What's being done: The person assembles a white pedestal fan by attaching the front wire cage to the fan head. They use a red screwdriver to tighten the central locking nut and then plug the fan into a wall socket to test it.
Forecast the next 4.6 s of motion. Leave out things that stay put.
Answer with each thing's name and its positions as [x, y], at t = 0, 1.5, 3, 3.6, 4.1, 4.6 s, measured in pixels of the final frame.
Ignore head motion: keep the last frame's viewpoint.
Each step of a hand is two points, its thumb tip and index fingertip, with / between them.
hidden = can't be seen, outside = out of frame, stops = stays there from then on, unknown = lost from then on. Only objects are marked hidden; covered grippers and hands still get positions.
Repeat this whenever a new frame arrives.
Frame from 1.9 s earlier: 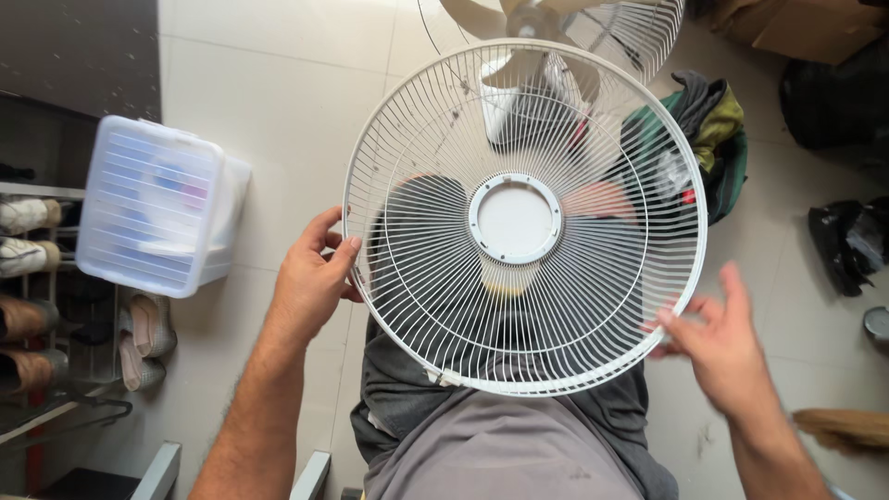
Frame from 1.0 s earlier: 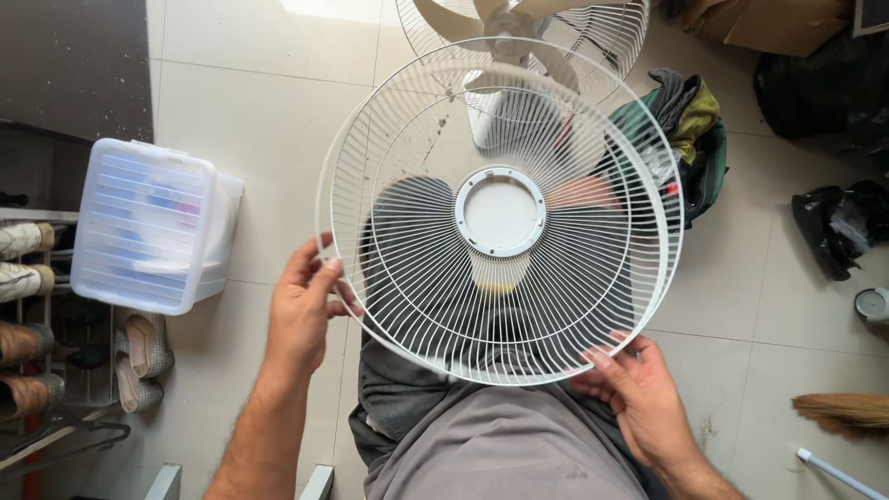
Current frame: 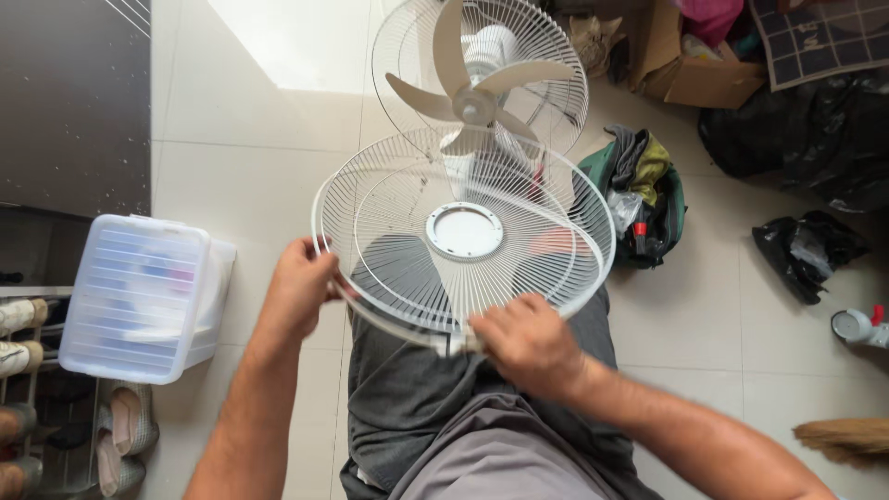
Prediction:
white round wire front fan cage with plastic rim: [464, 232] [470, 81] [483, 91] [480, 87] [473, 56] [469, 20]
left hand: [334, 254]/[339, 245] [468, 21]/outside [363, 82]/[375, 96] [369, 123]/[390, 137] [320, 89]/[337, 93] [291, 74]/[289, 66]
right hand: [477, 344]/[471, 318] [514, 50]/[505, 39] outside outside outside outside

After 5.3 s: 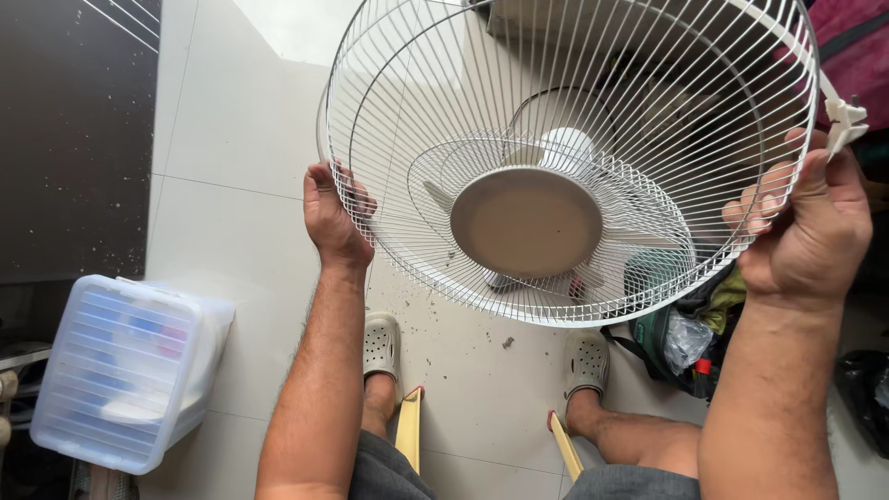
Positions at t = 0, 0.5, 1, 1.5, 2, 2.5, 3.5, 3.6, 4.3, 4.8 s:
white round wire front fan cage with plastic rim: [545, 187] [545, 191] [544, 176] [467, 176] [456, 170] [475, 167] [495, 156] [496, 156] [524, 183] [535, 222]
left hand: [309, 168]/[339, 172] [309, 160]/[350, 164] [295, 159]/[331, 179] [290, 154]/[315, 184] [281, 166]/[311, 177] [272, 166]/[311, 174] [290, 168]/[337, 181] [294, 169]/[337, 181] [313, 168]/[345, 168] [335, 139]/[359, 168]
right hand: [823, 161]/[790, 166] [826, 170]/[792, 170] [849, 218]/[797, 180] [706, 272]/[694, 211] [737, 246]/[730, 212] [737, 249]/[723, 214] [822, 196]/[788, 178] [826, 196]/[788, 181] [815, 199]/[770, 194] [779, 206]/[745, 202]

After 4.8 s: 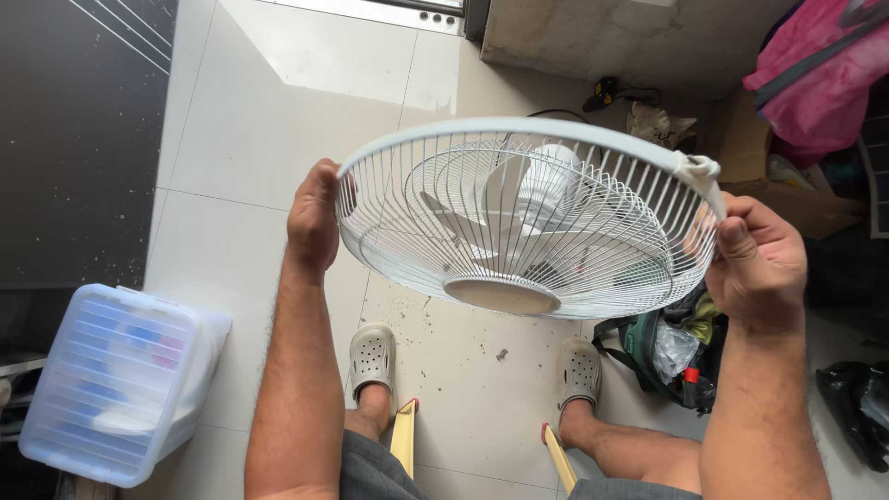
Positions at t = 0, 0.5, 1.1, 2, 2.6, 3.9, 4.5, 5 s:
white round wire front fan cage with plastic rim: [514, 243] [519, 267] [516, 288] [543, 240] [555, 210] [570, 211] [549, 215] [534, 202]
left hand: [321, 169]/[345, 195] [405, 209]/[393, 210] [454, 241]/[431, 228] [338, 230]/[340, 219] [357, 259]/[385, 251] [339, 229]/[354, 215] [316, 221]/[341, 226] [297, 205]/[344, 212]
right hand: [736, 223]/[707, 220] [709, 238]/[686, 239] [614, 271]/[608, 270] [791, 214]/[757, 221] [811, 201]/[785, 219] [808, 207]/[793, 233] [776, 221]/[749, 241] [769, 210]/[735, 219]

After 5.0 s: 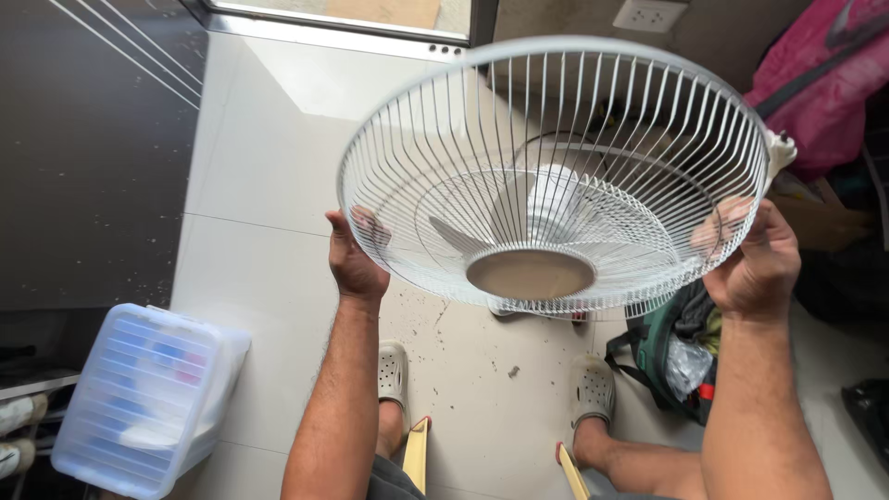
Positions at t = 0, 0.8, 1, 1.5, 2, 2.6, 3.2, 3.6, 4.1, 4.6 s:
white round wire front fan cage with plastic rim: [542, 211] [531, 259] [533, 268] [540, 273] [544, 283] [557, 294] [535, 292] [503, 366] [491, 397] [478, 391]
left hand: [322, 214]/[364, 222] [369, 202]/[380, 224] [395, 210]/[396, 230] [419, 222]/[418, 231] [448, 255]/[447, 247] [488, 258]/[481, 252] [427, 259]/[417, 243] [388, 344]/[394, 328] [384, 348]/[382, 346] [386, 388]/[388, 372]
right hand: [761, 216]/[730, 226] [715, 223]/[694, 217] [704, 224]/[682, 223] [715, 231]/[694, 222] [688, 241]/[673, 239] [643, 262]/[640, 262] [655, 274]/[648, 277] [594, 391]/[597, 372] [536, 448]/[546, 438] [493, 491]/[490, 485]

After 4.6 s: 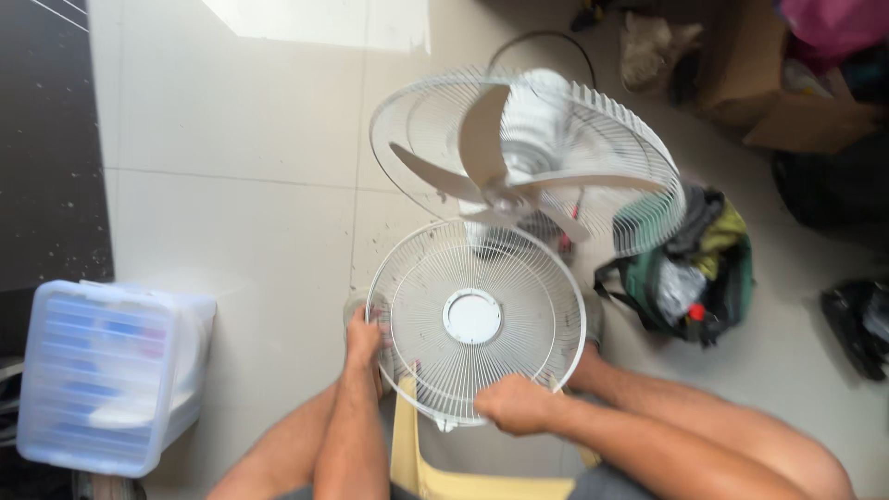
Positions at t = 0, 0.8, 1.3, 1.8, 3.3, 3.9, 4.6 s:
white round wire front fan cage with plastic rim: [474, 318] [392, 269] [398, 257] [406, 243] [406, 267] stops
left hand: [376, 320]/[377, 304] [339, 332]/[321, 323] [354, 332]/[342, 330] [337, 296]/[332, 296] [323, 245]/[324, 245] [324, 243]/[327, 246] [324, 249]/[327, 252]
right hand: [494, 414]/[491, 409] [487, 284]/[503, 272] [475, 277]/[476, 275] [478, 277]/[489, 269] [495, 253]/[499, 260] [500, 248]/[506, 259] [433, 210]/[446, 188]

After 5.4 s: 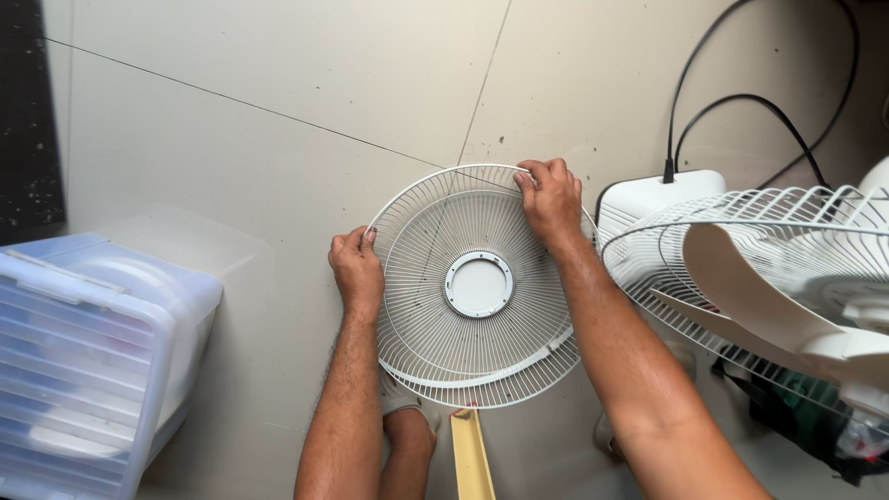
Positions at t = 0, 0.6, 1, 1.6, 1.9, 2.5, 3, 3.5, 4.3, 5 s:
white round wire front fan cage with plastic rim: [479, 285] [474, 274] [470, 262] [463, 261] [464, 258] [468, 235] [464, 216] [467, 214] [473, 216] [408, 209]
left hand: [370, 236]/[372, 235] [352, 239]/[354, 235] [341, 254]/[342, 253] [335, 282]/[337, 281] [336, 291]/[337, 289] [356, 305]/[361, 301] [373, 312]/[377, 309] [404, 319]/[401, 315] [376, 295]/[366, 291] [306, 297]/[303, 291]
right hand: [518, 176]/[522, 168] [597, 259]/[605, 246] [582, 307]/[583, 299] [566, 319]/[566, 318] [570, 311]/[574, 307] [546, 321]/[551, 316] [531, 322]/[536, 314] [530, 317]/[542, 311] [535, 320]/[547, 313] [549, 317]/[563, 302]

